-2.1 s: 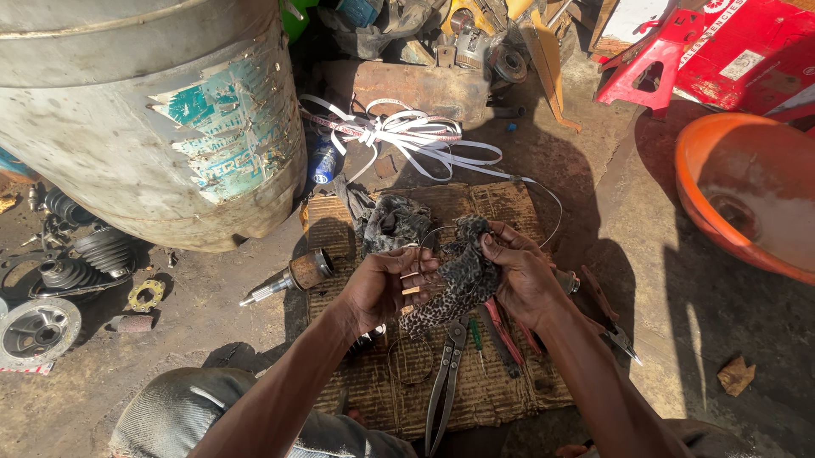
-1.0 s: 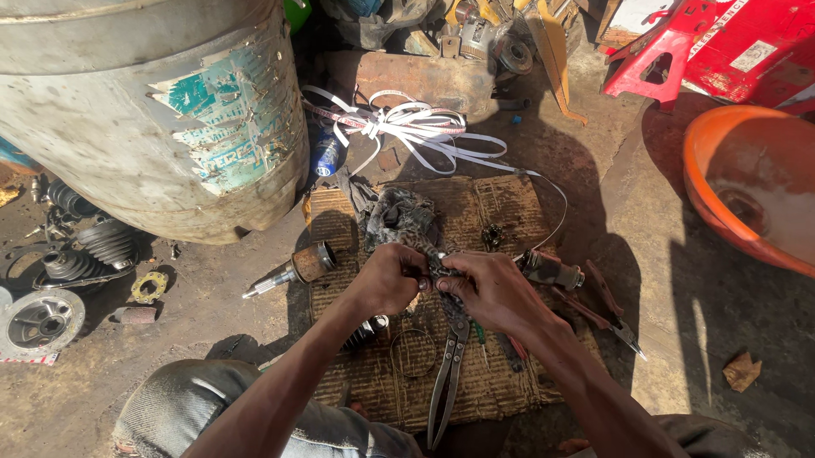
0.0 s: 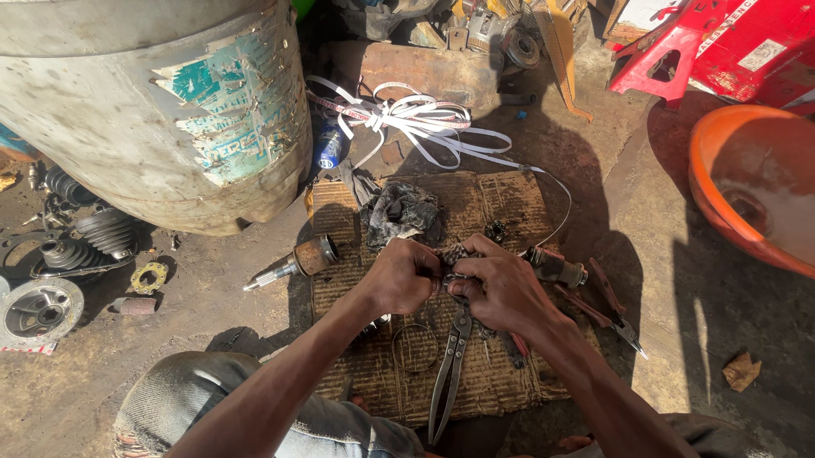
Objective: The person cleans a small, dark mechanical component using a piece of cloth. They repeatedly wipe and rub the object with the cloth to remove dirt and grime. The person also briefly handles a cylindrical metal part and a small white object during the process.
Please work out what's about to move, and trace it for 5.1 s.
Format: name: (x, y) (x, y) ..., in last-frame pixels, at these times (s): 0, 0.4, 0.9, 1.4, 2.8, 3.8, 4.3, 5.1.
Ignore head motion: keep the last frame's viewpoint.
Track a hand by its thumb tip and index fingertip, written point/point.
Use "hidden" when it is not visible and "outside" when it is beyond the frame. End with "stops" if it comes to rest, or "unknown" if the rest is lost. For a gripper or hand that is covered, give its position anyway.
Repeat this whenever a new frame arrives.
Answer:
leopard-print cloth: (457, 265) (458, 261) (460, 263) (463, 263) (469, 258) (458, 264) (499, 255) (462, 279)
right hand: (455, 291)/(457, 283) (457, 297)/(457, 286) (459, 291)/(459, 281) (463, 285)/(460, 277) (478, 274)/(478, 261) (465, 279)/(463, 268) (494, 259)/(487, 240) (482, 278)/(486, 263)

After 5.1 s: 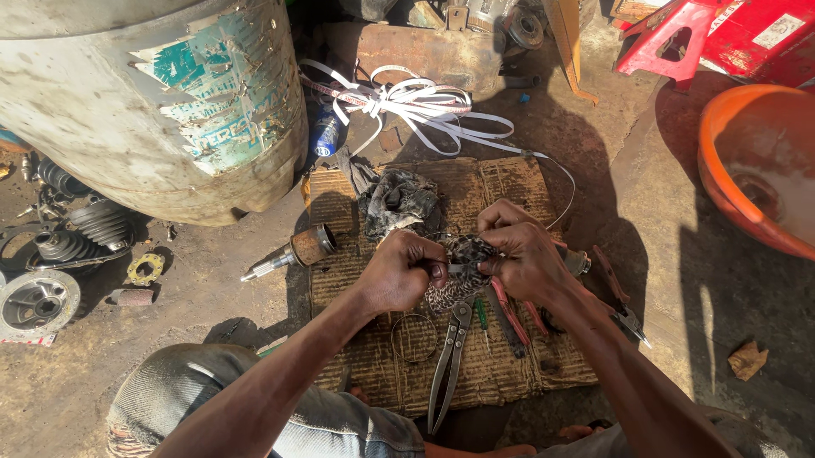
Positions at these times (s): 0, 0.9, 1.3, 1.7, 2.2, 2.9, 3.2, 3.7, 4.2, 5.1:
leopard-print cloth: (461, 268) (455, 284) (464, 270) (453, 286) (458, 292) (450, 299) (462, 279) (461, 293) (456, 294) (447, 283)
left hand: (415, 277)/(431, 286) (425, 266)/(435, 270) (415, 270)/(424, 279) (418, 270)/(423, 279) (412, 277)/(422, 285) (417, 274)/(423, 286) (411, 275)/(425, 286) (418, 278)/(429, 289) (420, 278)/(430, 288) (416, 260)/(421, 280)
right hand: (482, 267)/(485, 252) (458, 268)/(456, 249) (479, 264)/(479, 247) (463, 272)/(468, 260) (467, 277)/(485, 271) (450, 275)/(475, 271) (467, 265)/(498, 256) (457, 269)/(486, 267) (441, 275)/(461, 275) (471, 265)/(487, 263)

